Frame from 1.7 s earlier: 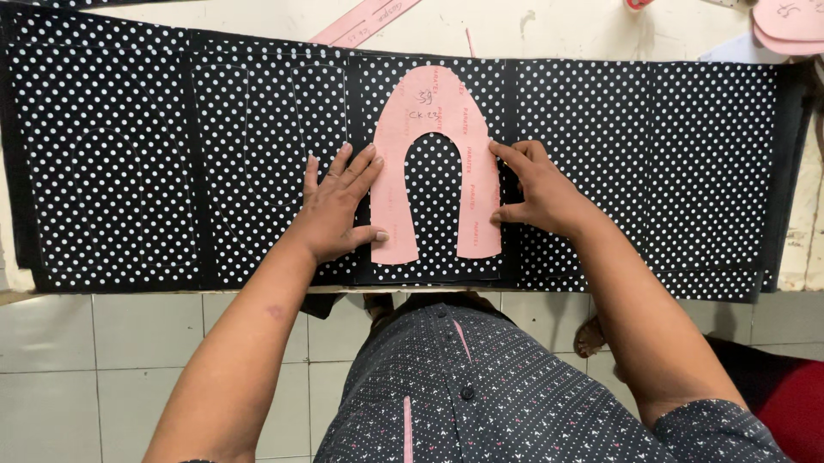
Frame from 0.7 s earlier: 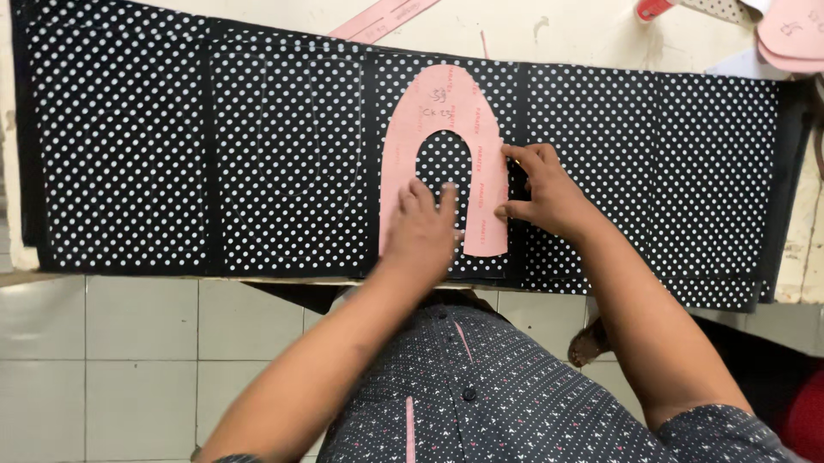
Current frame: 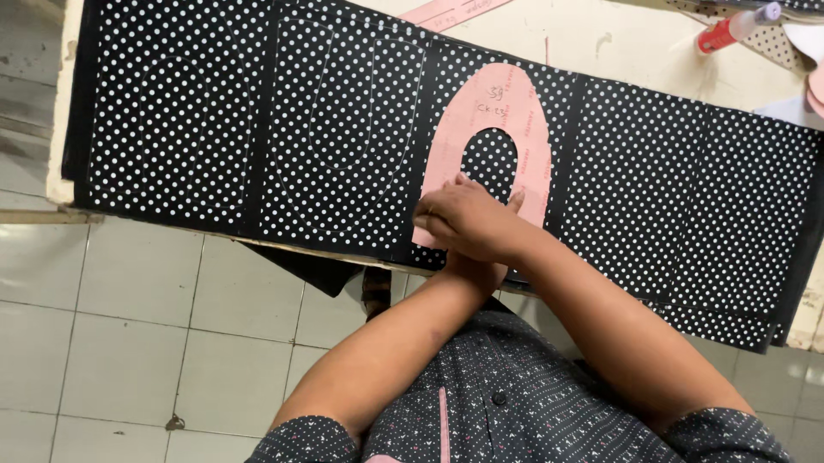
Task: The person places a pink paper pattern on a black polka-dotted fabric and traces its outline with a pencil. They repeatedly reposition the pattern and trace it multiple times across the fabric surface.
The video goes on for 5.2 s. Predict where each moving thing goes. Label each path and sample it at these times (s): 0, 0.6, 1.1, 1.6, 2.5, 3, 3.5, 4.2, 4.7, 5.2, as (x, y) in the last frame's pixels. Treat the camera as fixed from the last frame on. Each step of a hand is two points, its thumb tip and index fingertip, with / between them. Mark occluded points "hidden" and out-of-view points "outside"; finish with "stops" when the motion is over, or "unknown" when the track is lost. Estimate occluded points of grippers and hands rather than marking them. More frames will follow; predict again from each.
thin pencil: hidden hidden (473, 70) (502, 149) (543, 263) (502, 258) (503, 250) (501, 246) (520, 180) (523, 164)
left hand: (515, 227)/(516, 193) (527, 231)/(527, 189) (521, 253)/(522, 192) (522, 253)/(521, 191) (509, 245)/(510, 190) (501, 244)/(487, 186) (500, 243)/(483, 186) (502, 255)/(478, 185) (507, 256)/(510, 195) (506, 256)/(519, 196)
right hand: (422, 221)/(420, 217) (412, 212)/(411, 217) (461, 57)/(464, 54) (537, 82)/(541, 81) (551, 271)/(548, 266) (513, 271)/(510, 264) (509, 261)/(509, 253) (509, 250)/(510, 247) (521, 176)/(525, 179) (523, 164)/(529, 167)

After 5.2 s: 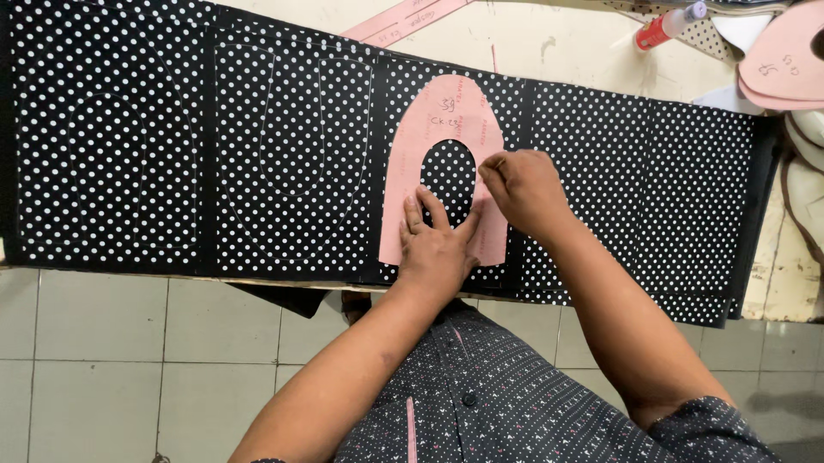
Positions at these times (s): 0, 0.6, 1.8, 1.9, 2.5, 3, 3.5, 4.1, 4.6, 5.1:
pink U-shaped paper pattern: (449, 121) (442, 120) (450, 120) (450, 120) (450, 120) (448, 118) (454, 113) (750, 163) (577, 248) (558, 245)
thin pencil: (480, 170) (451, 137) (432, 256) (433, 258) (402, 264) hidden hidden hidden hidden hidden
left hand: (474, 261)/(480, 201) (473, 260)/(478, 207) (412, 235)/(416, 191) (411, 234)/(416, 190) (410, 236)/(414, 185) (412, 228)/(412, 196) (410, 229)/(412, 210) (401, 218)/(396, 189) (506, 253)/(498, 208) (517, 259)/(506, 201)
right hand: (480, 170)/(486, 172) (448, 135)/(452, 133) (441, 263)/(438, 259) (442, 265)/(440, 262) (410, 273)/(409, 266) (440, 244)/(433, 244) (499, 193)/(506, 183) (759, 228)/(737, 222) (652, 202)/(666, 178) (606, 238)/(619, 203)

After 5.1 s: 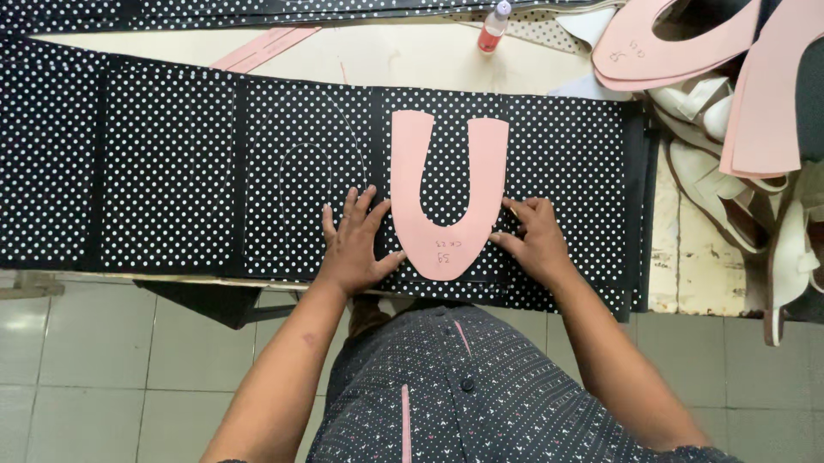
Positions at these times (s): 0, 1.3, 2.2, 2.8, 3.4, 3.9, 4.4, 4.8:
pink U-shaped paper pattern: (444, 242) (443, 235) (441, 232) (440, 230) stops
thin pencil: hidden (504, 204) (504, 202) (518, 197) hidden hidden (432, 140) (431, 141)
left hand: (404, 257)/(386, 202) (403, 242)/(390, 199) (403, 241)/(390, 197) (401, 228)/(372, 183) (418, 150)/(410, 101) (436, 159)/(430, 103) (439, 160)/(426, 114) unknown
right hand: (492, 232)/(505, 198) (493, 228)/(503, 192) (493, 225)/(503, 190) (500, 205)/(520, 178) (458, 127)/(454, 90) (427, 140)/(422, 100) (424, 144)/(421, 105) (424, 144)/(420, 109)

